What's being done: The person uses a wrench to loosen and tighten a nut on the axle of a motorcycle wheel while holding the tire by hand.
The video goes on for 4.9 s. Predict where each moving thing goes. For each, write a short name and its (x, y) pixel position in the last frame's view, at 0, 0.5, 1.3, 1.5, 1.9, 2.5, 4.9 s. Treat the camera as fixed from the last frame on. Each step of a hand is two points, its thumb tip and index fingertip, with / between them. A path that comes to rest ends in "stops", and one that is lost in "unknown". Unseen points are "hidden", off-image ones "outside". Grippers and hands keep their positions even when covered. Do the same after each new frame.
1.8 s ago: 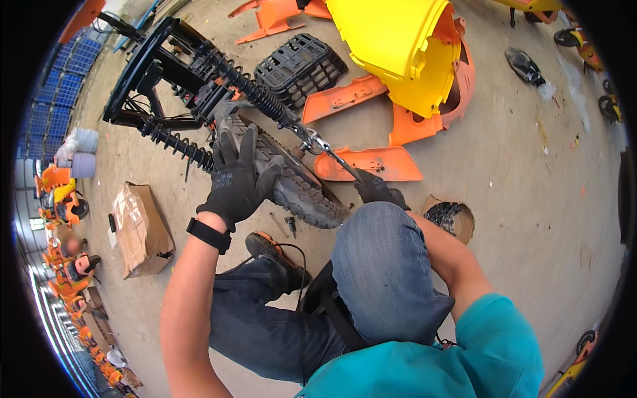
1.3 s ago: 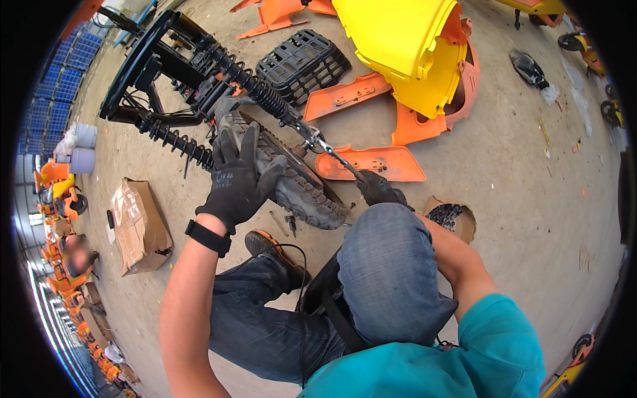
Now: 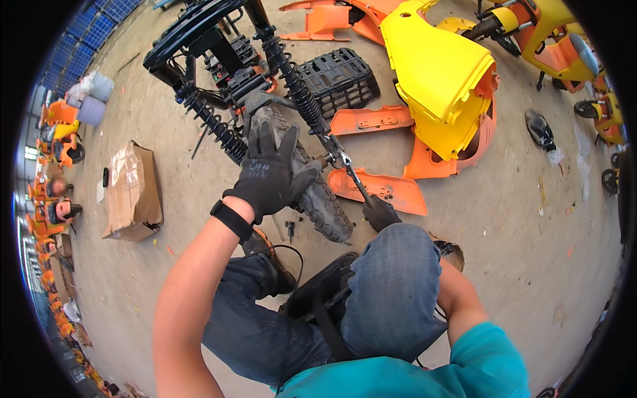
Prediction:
large adjustable wrench: (355, 179) (361, 179) (365, 181) (359, 180) (362, 180) (367, 183) (382, 165)
metal axle nut: (333, 158) (341, 159) (338, 155) (331, 157) (336, 158) (334, 157) (315, 156)
right hand: (364, 207)/(369, 210) (365, 204)/(368, 207) (372, 209)/(370, 200) (368, 206)/(365, 198) (373, 208)/(371, 202) (381, 220)/(379, 202) (425, 215)/(420, 197)

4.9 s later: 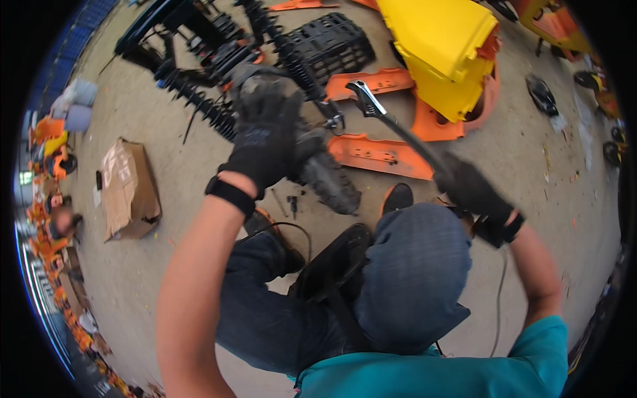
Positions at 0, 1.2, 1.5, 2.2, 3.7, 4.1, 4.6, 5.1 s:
large adjustable wrench: (403, 133) (379, 157) (380, 160) (375, 158) (397, 139) (417, 155) (380, 165) (374, 163)
metal axle nut: (333, 122) (346, 125) (347, 125) (345, 127) (358, 128) (358, 126) (352, 124) (350, 124)
right hand: (447, 186)/(442, 168) (390, 193)/(393, 189) (389, 194)/(394, 192) (389, 191)/(396, 193) (419, 153)/(413, 152) (430, 201)/(432, 192) (395, 196)/(400, 197) (388, 193)/(392, 190)

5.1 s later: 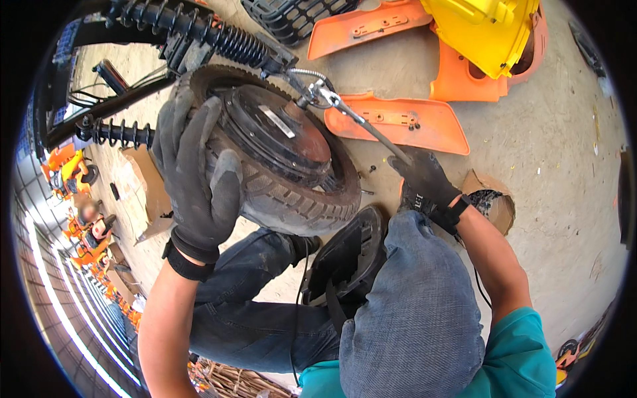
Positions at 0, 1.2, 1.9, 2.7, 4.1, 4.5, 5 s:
large adjustable wrench: (368, 127) (372, 119) (398, 143) (374, 129) (430, 135) stops
metal axle nut: (313, 94) (281, 106) (269, 115) (313, 99) hidden (312, 95) (312, 95)
left hand: (229, 158)/(211, 103) (242, 160)/(237, 130) (250, 152)/(241, 118) (254, 150)/(242, 113) (203, 122)/(176, 99) (234, 106)/(200, 76) (204, 136)/(209, 93)
right hand: (392, 165)/(398, 158) (409, 191)/(405, 177) (417, 199)/(420, 197) (403, 174)/(397, 169) (467, 86)/(479, 85) (353, 69)/(365, 75) (332, 92)/(329, 88)

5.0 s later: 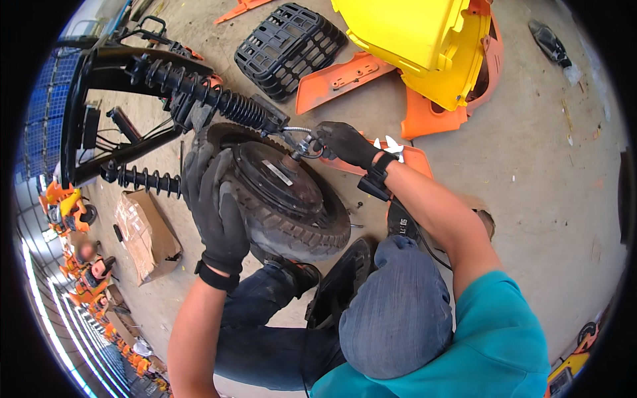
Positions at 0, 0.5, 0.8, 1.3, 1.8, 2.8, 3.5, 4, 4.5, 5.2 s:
right hand: (320, 143)/(317, 139) (315, 143)/(314, 141) (314, 138)/(311, 149) (308, 144)/(300, 161) (302, 147)/(299, 151) (314, 145)/(309, 141) (315, 151)/(310, 159) (320, 148)/(312, 155) (316, 148)/(306, 153) (316, 153)/(310, 161)

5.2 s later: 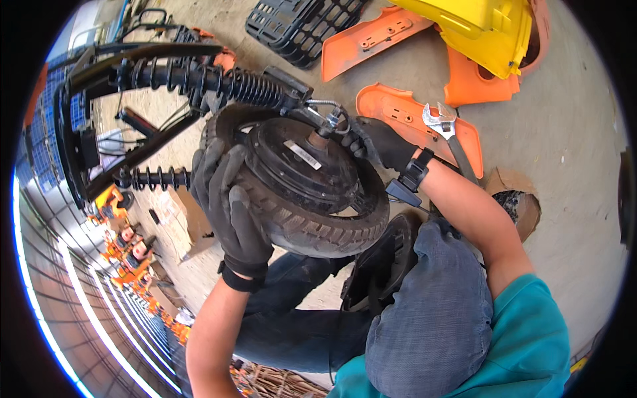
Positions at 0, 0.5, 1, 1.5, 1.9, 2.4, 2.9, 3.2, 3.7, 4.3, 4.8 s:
metal axle nut: (331, 121) (346, 118) hidden hidden hidden hidden hidden hidden hidden hidden hidden
left hand: (239, 192)/(241, 151) (248, 189)/(240, 151) (208, 167)/(200, 143) (199, 209)/(203, 206) (204, 210)/(205, 205) (215, 210)/(216, 206) (227, 207)/(221, 199) (230, 210)/(226, 203) (113, 245)/(134, 204) (122, 208)/(114, 209) (167, 194)/(162, 182)
right hand: (349, 123)/(342, 132) (357, 121)/(351, 130) (357, 122)/(362, 124) (260, 202)/(286, 162) (236, 193)/(238, 148) (268, 188)/(244, 119) (274, 181)/(237, 132) (269, 187)/(238, 135) (188, 219)/(175, 180) (192, 323)/(206, 302) (196, 211)/(202, 191)

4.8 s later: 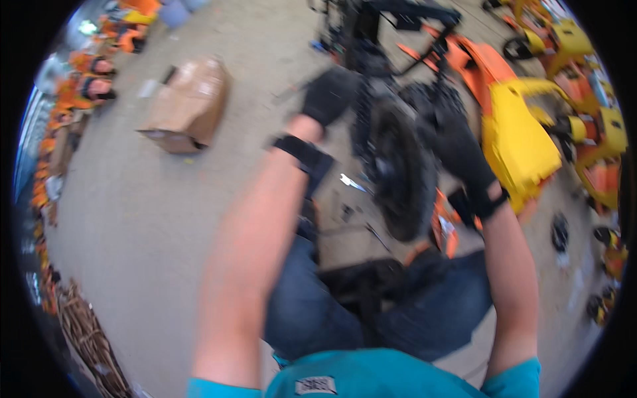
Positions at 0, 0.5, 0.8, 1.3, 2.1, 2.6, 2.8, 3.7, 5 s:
left hand: (356, 86)/(359, 78) (349, 118)/(333, 119) (337, 124)/(328, 122) (336, 127)/(326, 125) (340, 130)/(328, 130) (346, 129)/(333, 128) (339, 126)/(329, 124) (369, 142)/(355, 136) (350, 191)/(344, 189)
right hand: (417, 130)/(419, 127) (430, 149)/(439, 154) (430, 150)/(440, 148) (424, 147)/(438, 149) (425, 148)/(437, 151) (434, 151)/(447, 154) (434, 154)/(442, 147) (333, 192)/(337, 180) (417, 163)/(434, 156)

